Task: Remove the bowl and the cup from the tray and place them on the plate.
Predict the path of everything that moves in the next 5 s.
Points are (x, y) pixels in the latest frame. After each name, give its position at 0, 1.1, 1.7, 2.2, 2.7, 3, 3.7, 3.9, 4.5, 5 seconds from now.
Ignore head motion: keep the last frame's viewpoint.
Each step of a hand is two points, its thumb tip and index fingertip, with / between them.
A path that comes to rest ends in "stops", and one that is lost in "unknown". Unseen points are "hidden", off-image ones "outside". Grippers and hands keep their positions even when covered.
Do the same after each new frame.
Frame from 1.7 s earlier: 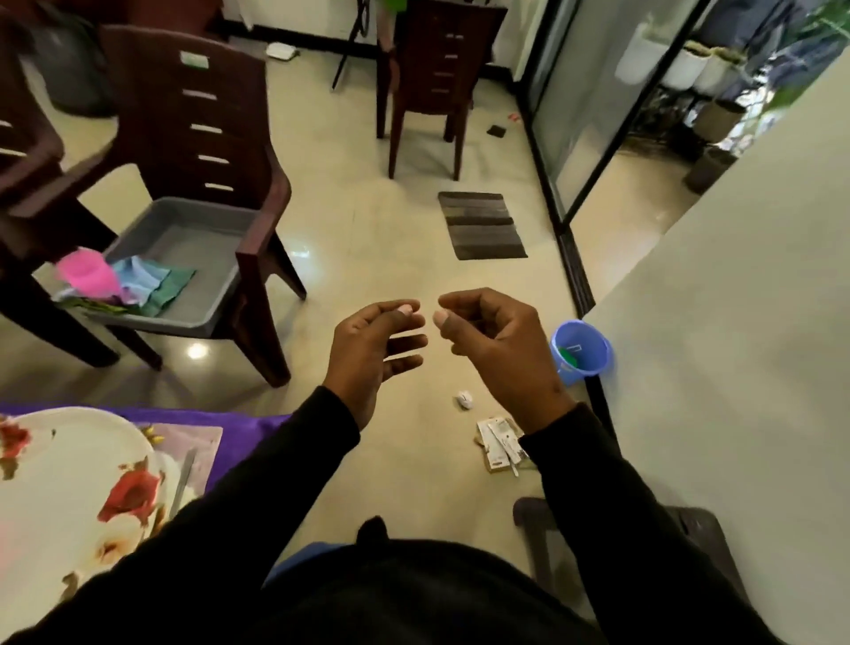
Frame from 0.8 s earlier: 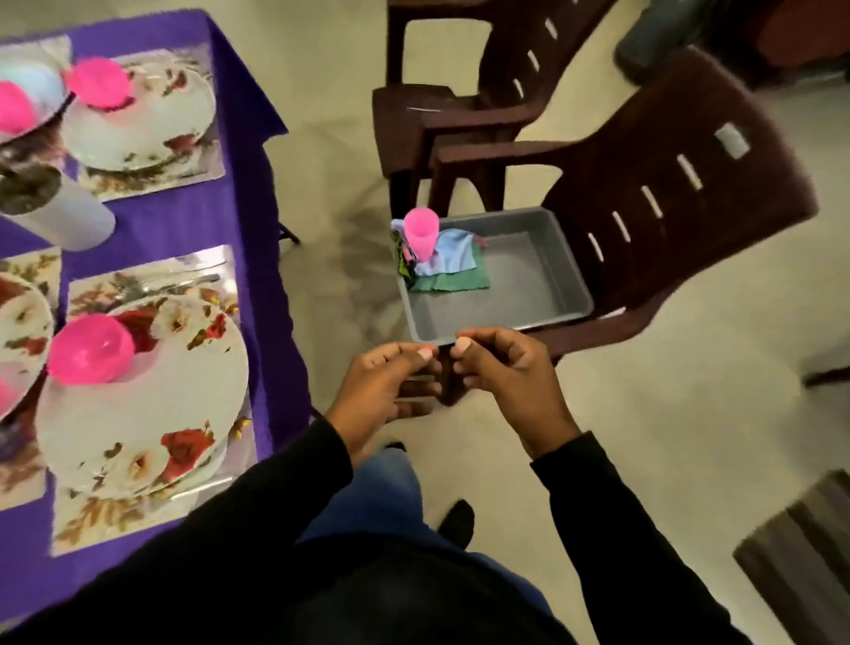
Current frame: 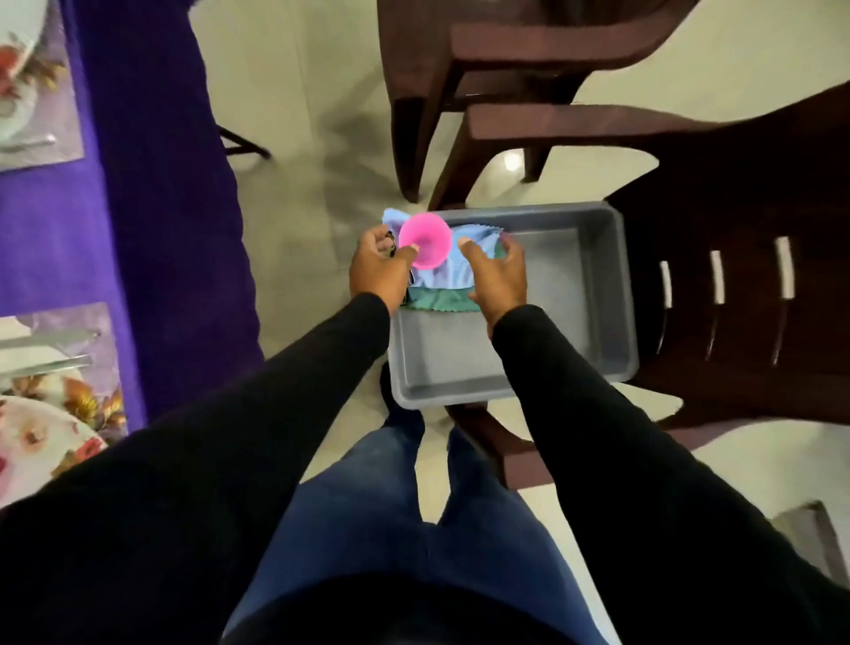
translucent pink plastic cup: (425, 241) (538, 250) (435, 411) (81, 522) outside outside outside outside outside outside
left hand: (415, 249)/(397, 234) (583, 318)/(516, 213) (506, 486)/(411, 402) (145, 564)/(12, 513) outside outside outside outside outside outside
right hand: (455, 237)/(483, 240) (561, 265)/(524, 243) (427, 366)/(436, 394) outside/(44, 523) outside outside outside outside outside outside

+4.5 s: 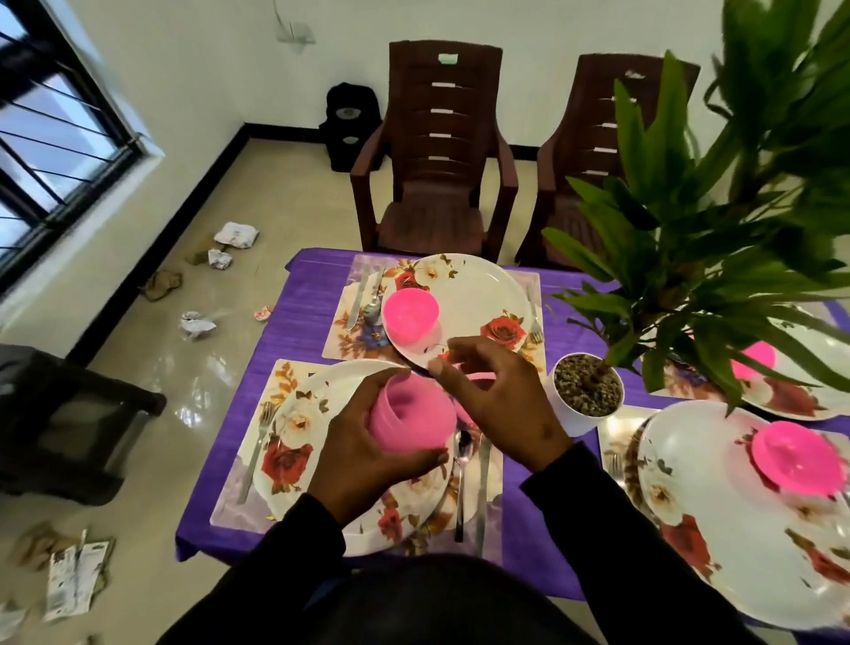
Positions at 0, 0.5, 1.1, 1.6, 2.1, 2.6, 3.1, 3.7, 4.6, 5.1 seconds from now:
translucent pink plastic cup: (413, 414) (439, 434) (601, 457) (779, 465) outside outside stops
translucent pink plastic cup: hidden hidden (546, 463) (693, 475) outside outside outside outside outside outside
translucent pink plastic cup: hidden hidden (531, 463) (677, 475) hidden hidden hidden hidden hidden outside
left hand: (446, 458)/(409, 374) (471, 488)/(443, 394) (584, 530)/(573, 432) (735, 539)/(706, 449) outside/(843, 448) outside outside outside outside outside
right hand: (432, 367)/(450, 334) (419, 440)/(446, 377) (612, 463)/(652, 401) outside/(849, 409) outside outside outside outside outside outside

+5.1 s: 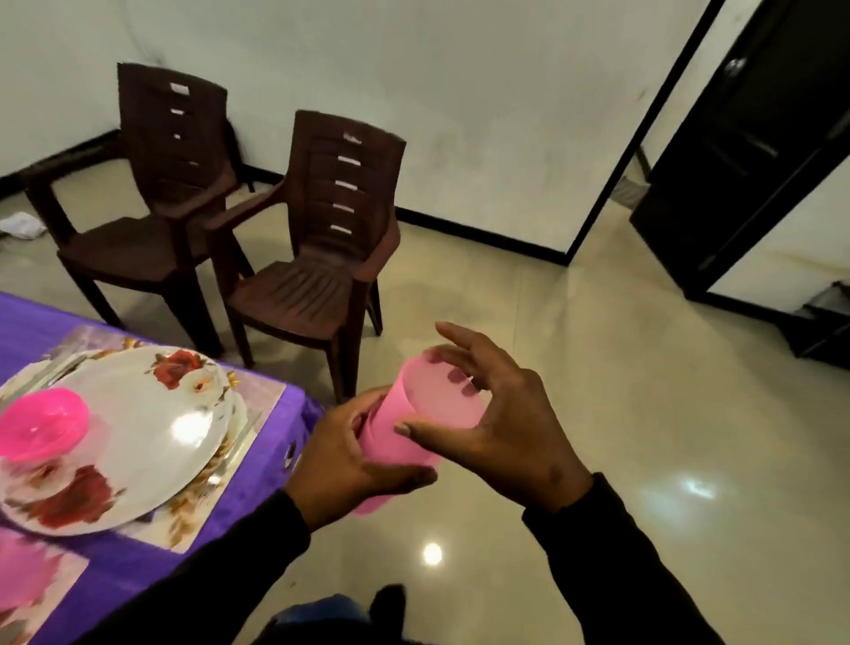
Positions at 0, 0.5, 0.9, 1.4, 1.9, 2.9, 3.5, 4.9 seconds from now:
translucent pink plastic cup: (432, 403) (450, 221) (374, 170) (168, 149) (3, 269) outside outside outside
translucent pink plastic cup: (381, 459) (385, 253) (345, 207) (191, 215) (99, 289) (27, 315) outside outside
left hand: (432, 475)/(409, 394) (426, 269)/(371, 217) (386, 208)/(330, 173) (234, 200)/(154, 188) (128, 255)/(55, 280) (35, 270)/outside (8, 293)/outside outside
right hand: (400, 430)/(440, 320) (480, 176)/(497, 166) (401, 121)/(399, 117) (173, 107)/(152, 76) (2, 248)/outside outside outside outside

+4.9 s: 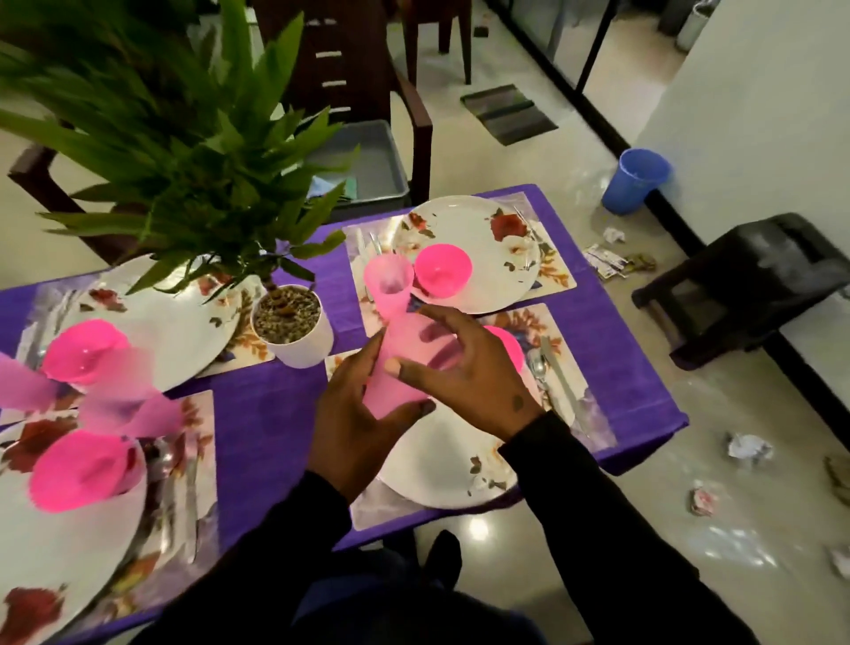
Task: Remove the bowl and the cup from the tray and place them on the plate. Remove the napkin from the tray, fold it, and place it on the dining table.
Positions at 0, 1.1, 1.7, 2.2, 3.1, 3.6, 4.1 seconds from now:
translucent pink plastic cup: (409, 362) (533, 296) (522, 310) stops
left hand: (435, 398)/(389, 325) (548, 331)/(501, 298) (582, 314)/(522, 287) (565, 267)/(528, 239) (737, 262)/(731, 253) (820, 253)/(815, 247) (754, 164)/(757, 162)
right hand: (389, 359)/(420, 301) (542, 317)/(530, 259) (533, 336)/(517, 272) (581, 220)/(574, 210) (764, 239)/(759, 233) outside (804, 111)/(794, 108)

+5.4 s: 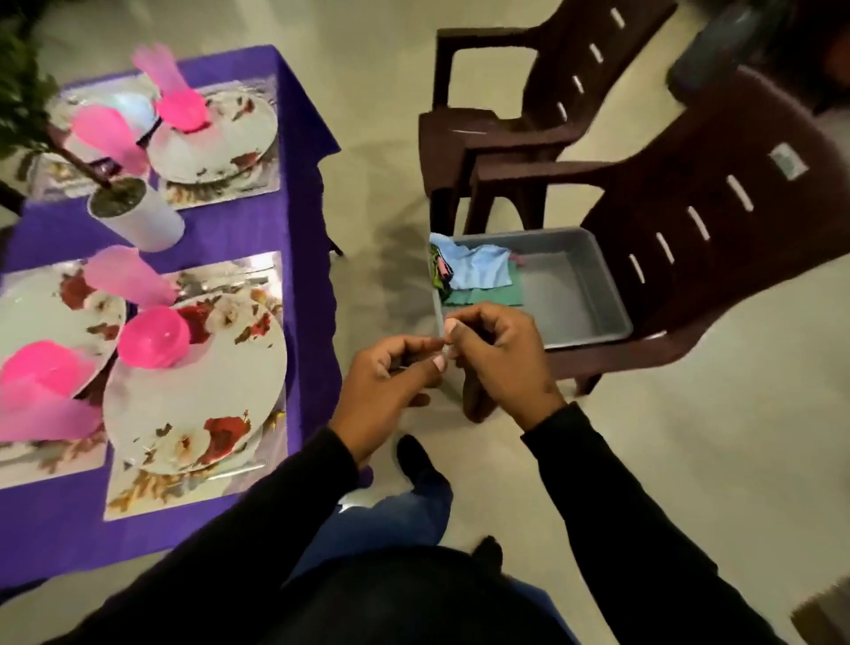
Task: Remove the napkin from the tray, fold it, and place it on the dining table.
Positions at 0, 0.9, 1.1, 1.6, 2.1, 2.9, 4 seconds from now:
light blue cloth napkin: (473, 263) (473, 263) (473, 263) (473, 258) (473, 256) (413, 199) (183, 318)
left hand: (440, 358)/(444, 343) (409, 291)/(409, 287) (407, 305)/(407, 300) (423, 277)/(424, 273) (435, 275)/(435, 272) (378, 179)/(377, 165) (83, 287)/(36, 284)
right hand: (451, 323)/(447, 327) (455, 268)/(451, 270) (457, 272)/(454, 271) (450, 269)/(453, 272) (462, 262)/(457, 268) (438, 169)/(425, 173) (200, 216)/(193, 214)

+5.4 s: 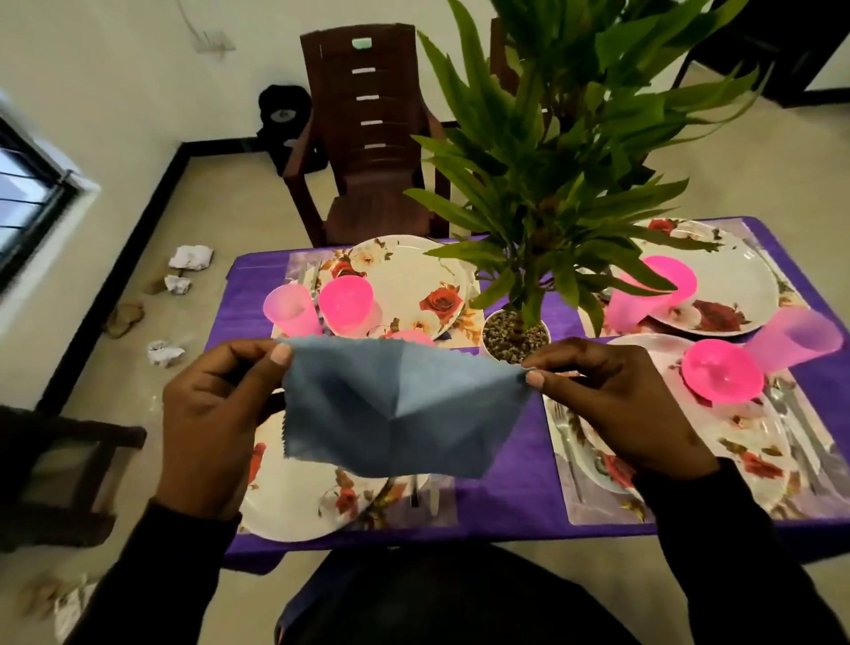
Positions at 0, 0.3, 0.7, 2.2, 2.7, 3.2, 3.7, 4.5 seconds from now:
light blue cloth napkin: (398, 403) (415, 397) (417, 451) (453, 465) (420, 431) (440, 426) (411, 408) (441, 422)
left hand: (278, 353)/(290, 346) (335, 369)/(340, 359) (307, 354)/(313, 357) (429, 414)/(435, 395) (435, 404)/(458, 403) (378, 416)/(364, 397) (309, 360)/(315, 346) (329, 348)/(344, 336)
right hand: (529, 377)/(523, 365) (480, 355)/(481, 350) (495, 341)/(498, 342) (447, 412)/(438, 396) (445, 415)/(440, 382) (481, 377)/(477, 367) (506, 333)/(499, 310) (532, 346)/(528, 337)

